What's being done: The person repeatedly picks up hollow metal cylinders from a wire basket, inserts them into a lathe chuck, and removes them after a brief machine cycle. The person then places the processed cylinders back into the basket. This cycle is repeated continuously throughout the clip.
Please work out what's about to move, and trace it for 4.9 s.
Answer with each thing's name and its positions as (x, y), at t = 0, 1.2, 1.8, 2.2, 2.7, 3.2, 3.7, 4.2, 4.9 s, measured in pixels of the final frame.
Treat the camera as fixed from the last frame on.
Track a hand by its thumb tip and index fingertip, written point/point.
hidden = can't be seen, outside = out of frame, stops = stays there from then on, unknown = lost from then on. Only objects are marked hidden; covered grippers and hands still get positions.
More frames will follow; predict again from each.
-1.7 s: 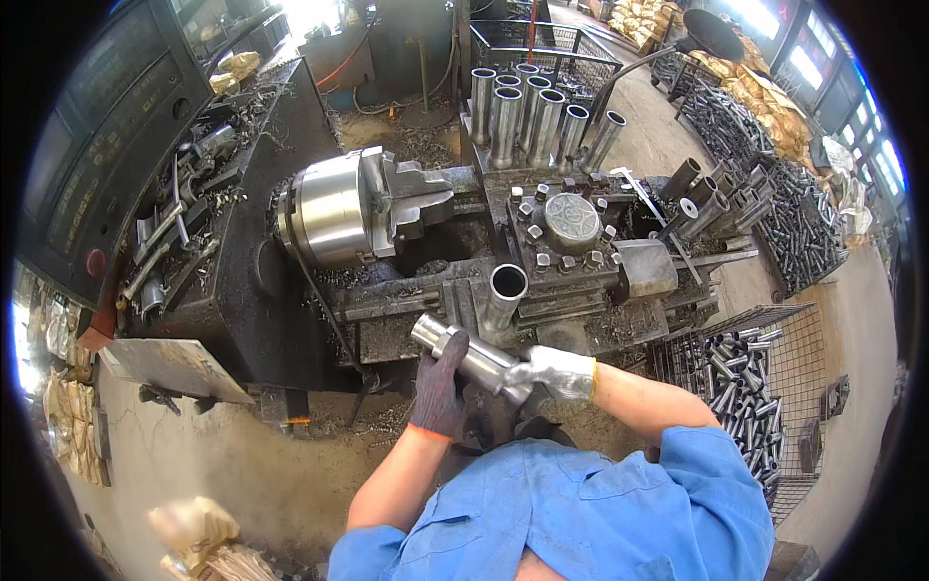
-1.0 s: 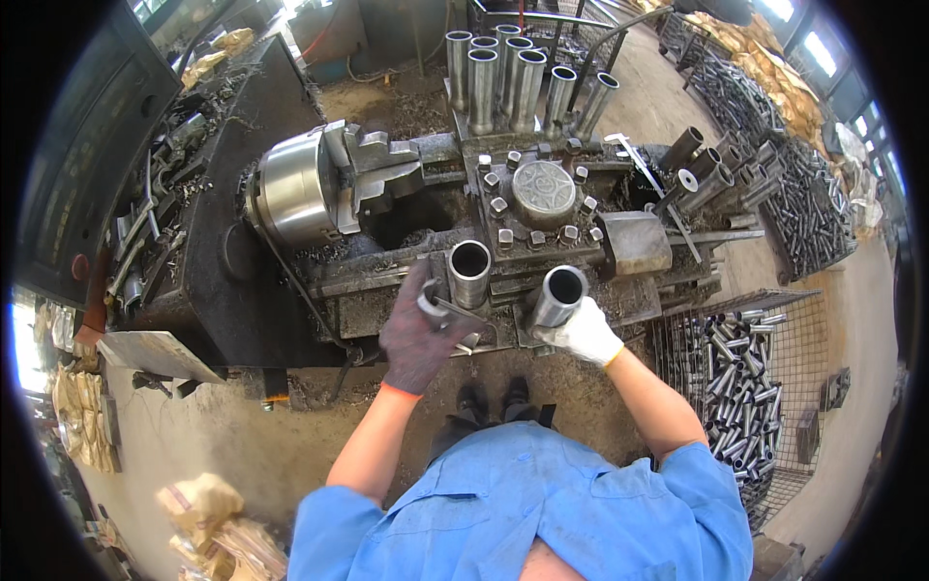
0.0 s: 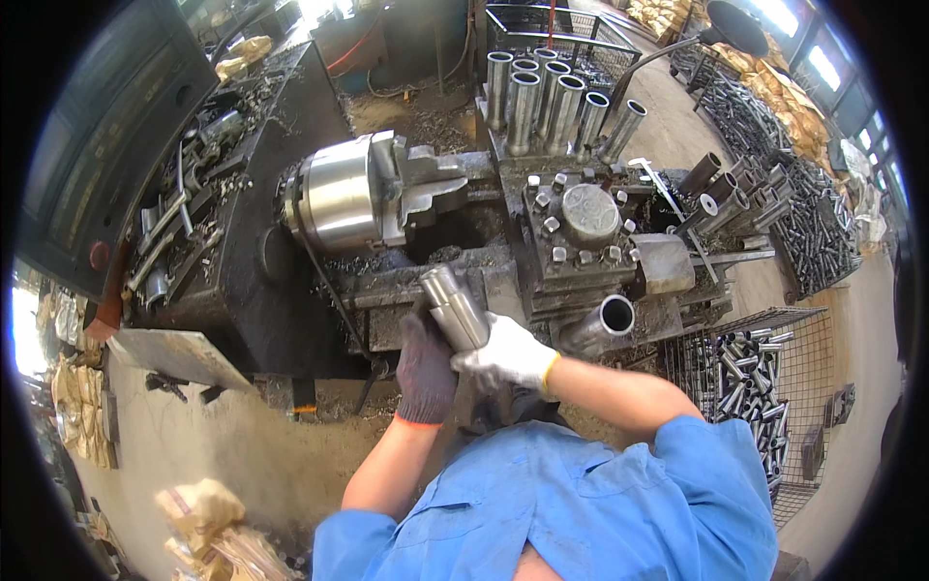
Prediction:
hollow steel cylinder: (598, 325) (598, 325) (598, 325) (598, 325) (598, 325) (462, 523) outside outside outside
hollow steel cylinder: (454, 308) (483, 188) (477, 176) (477, 176) (477, 176) hidden hidden hidden hidden
left hand: (392, 315)/(439, 292) (279, 428)/(305, 437) (272, 421)/(266, 422) (154, 209)/(124, 199) (484, 432)/(468, 424) (482, 563)/(468, 557) outside outside unknown
right hand: (450, 367)/(464, 332) (515, 217)/(511, 199) (570, 173)/(560, 138) (679, 285)/(679, 258) (618, 343)/(621, 292) (470, 505)/(457, 488) outside outside unknown

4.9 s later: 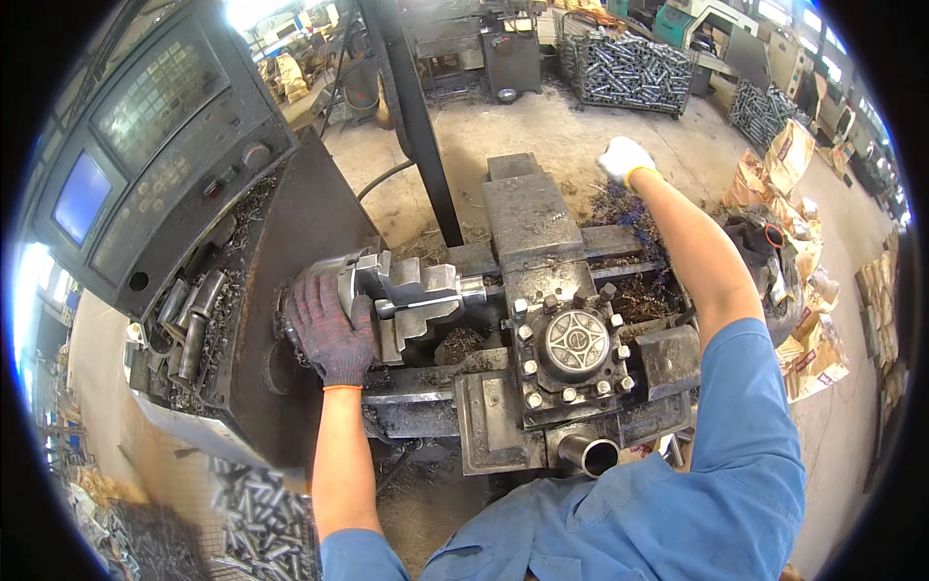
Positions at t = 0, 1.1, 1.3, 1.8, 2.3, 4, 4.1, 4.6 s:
hollow steel cylinder: (588, 455) (588, 455) (588, 455) (588, 455) (588, 455) (467, 287) (480, 285) (470, 289)
hollow steel cylinder: (472, 290) (452, 319) (436, 457) (532, 477) hidden hidden hidden hidden
steel half-sleeve shell: hidden (499, 306) (458, 452) (459, 461) (458, 471) hidden hidden hidden
steel half-sleeve shell: hidden (509, 274) (486, 437) (500, 424) (500, 424) hidden hidden hidden
left hand: (361, 302)/(327, 277) (405, 332)/(354, 289) (476, 455)/(466, 406) (439, 433)/(465, 427) (439, 437)/(478, 433) (320, 500)/(340, 495) (303, 499)/(322, 495) (316, 494)/(305, 490)
right hand: (587, 167)/(596, 180) (521, 350)/(532, 287) (474, 484)/(479, 453) (559, 513)/(565, 502) (668, 442)/(685, 419) (496, 309)/(488, 276) (511, 303)/(514, 280) (487, 301)/(472, 258)

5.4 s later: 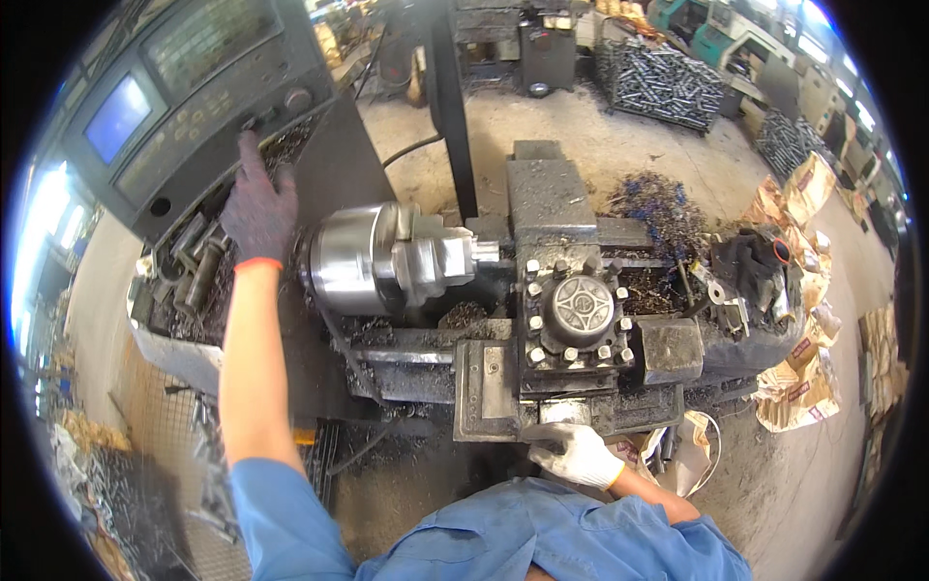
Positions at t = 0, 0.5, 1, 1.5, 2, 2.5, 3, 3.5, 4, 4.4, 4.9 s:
left hand: (292, 177)/(253, 137) outside outside outside outside outside outside unknown
right hand: (534, 457)/(527, 434) (364, 541)/(311, 518) outside outside unknown

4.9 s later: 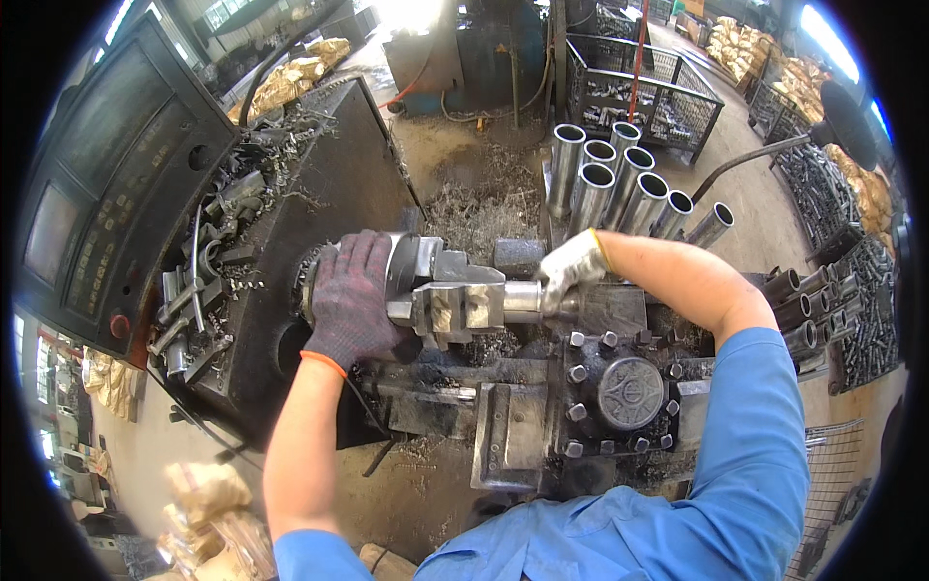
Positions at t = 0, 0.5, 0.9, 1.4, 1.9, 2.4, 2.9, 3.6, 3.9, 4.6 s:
hollow steel cylinder: (523, 301) (656, 235) (482, 498) (527, 502) (599, 493) stops
hollow steel cylinder: (643, 205) (643, 205) (643, 205) (643, 205) (643, 205) (634, 231) (425, 452) (458, 373) (544, 286) (528, 289)
steel half-sleeve shell: hidden hidden (479, 479) (464, 481) (454, 475) (429, 483) (407, 454) (477, 403) (546, 298) hidden
steel half-sleeve shell: hidden (654, 231) (505, 469) (507, 480) (507, 480) (507, 480) (505, 447) (491, 376) (545, 281) hidden
left hand: (398, 315)/(380, 238) (387, 286)/(373, 222) (490, 480)/(485, 415) (436, 444)/(470, 449) (415, 431)/(469, 432) (414, 478)/(424, 417) (402, 415)/(435, 415) (381, 444)/(400, 371) (399, 448)/(399, 431) (291, 470)/(312, 479)
right hand: (530, 321)/(528, 316) (640, 286)/(646, 224) (507, 524)/(513, 473) (517, 530)/(526, 493) (661, 454)/(669, 420) (625, 216)/(634, 198) (496, 470)/(520, 438) (514, 439)/(511, 341) (580, 302)/(567, 262) (550, 317)/(546, 283)

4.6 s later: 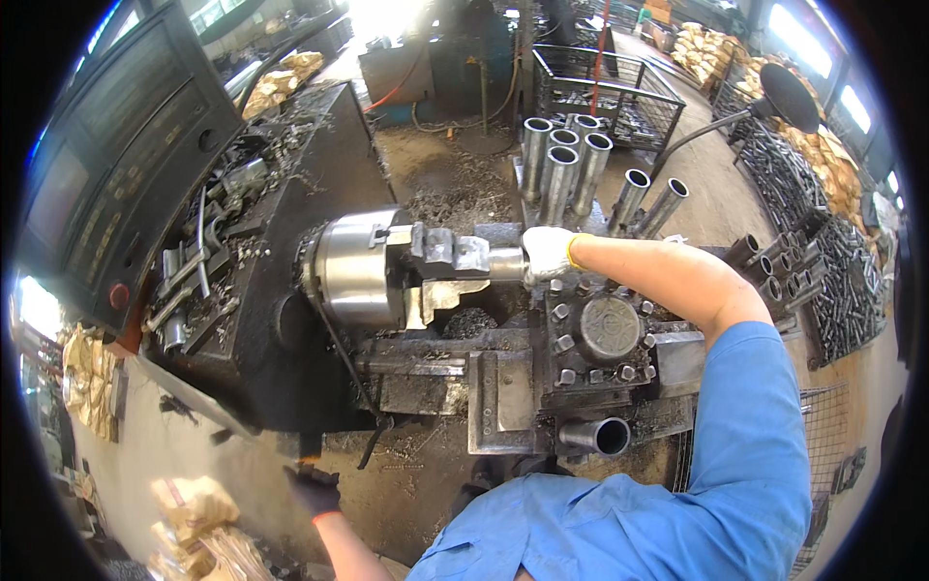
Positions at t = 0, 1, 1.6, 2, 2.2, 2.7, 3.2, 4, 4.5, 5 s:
hollow steel cylinder: (595, 436) (595, 436) (592, 425) outside outside hidden hidden hidden hidden hidden
left hand: (283, 465)/(304, 473) (174, 244)/(138, 221) (486, 538)/(477, 528) outside outside outside outside unknown
right hand: (528, 287)/(522, 260) (678, 425)/(685, 402) (586, 437)/(592, 398) outside/(426, 580) outside outside unknown

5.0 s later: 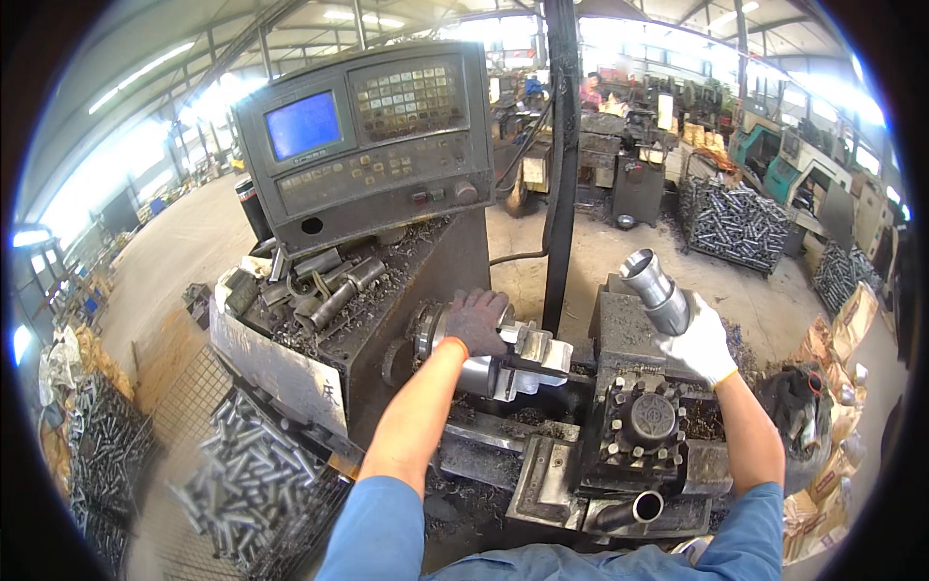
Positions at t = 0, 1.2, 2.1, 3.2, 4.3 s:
hollow steel cylinder: (653, 292) (703, 570) hidden hidden hidden
hollow steel cylinder: (629, 511) (629, 511) (498, 459) (591, 371) (570, 363)
steel half-sleeve shell: (660, 315) (511, 510) (486, 461) (593, 382) hidden
steel half-sleeve shell: (672, 306) (555, 494) (524, 453) (595, 368) hidden
left hand: (503, 348)/(503, 295) (510, 473)/(538, 490) (477, 428)/(508, 426) (385, 510)/(389, 510) (340, 464)/(319, 447)
right hand: (652, 351)/(675, 305) (687, 574)/(705, 565) (516, 482)/(536, 467) (609, 396)/(606, 374) (629, 419)/(632, 391)

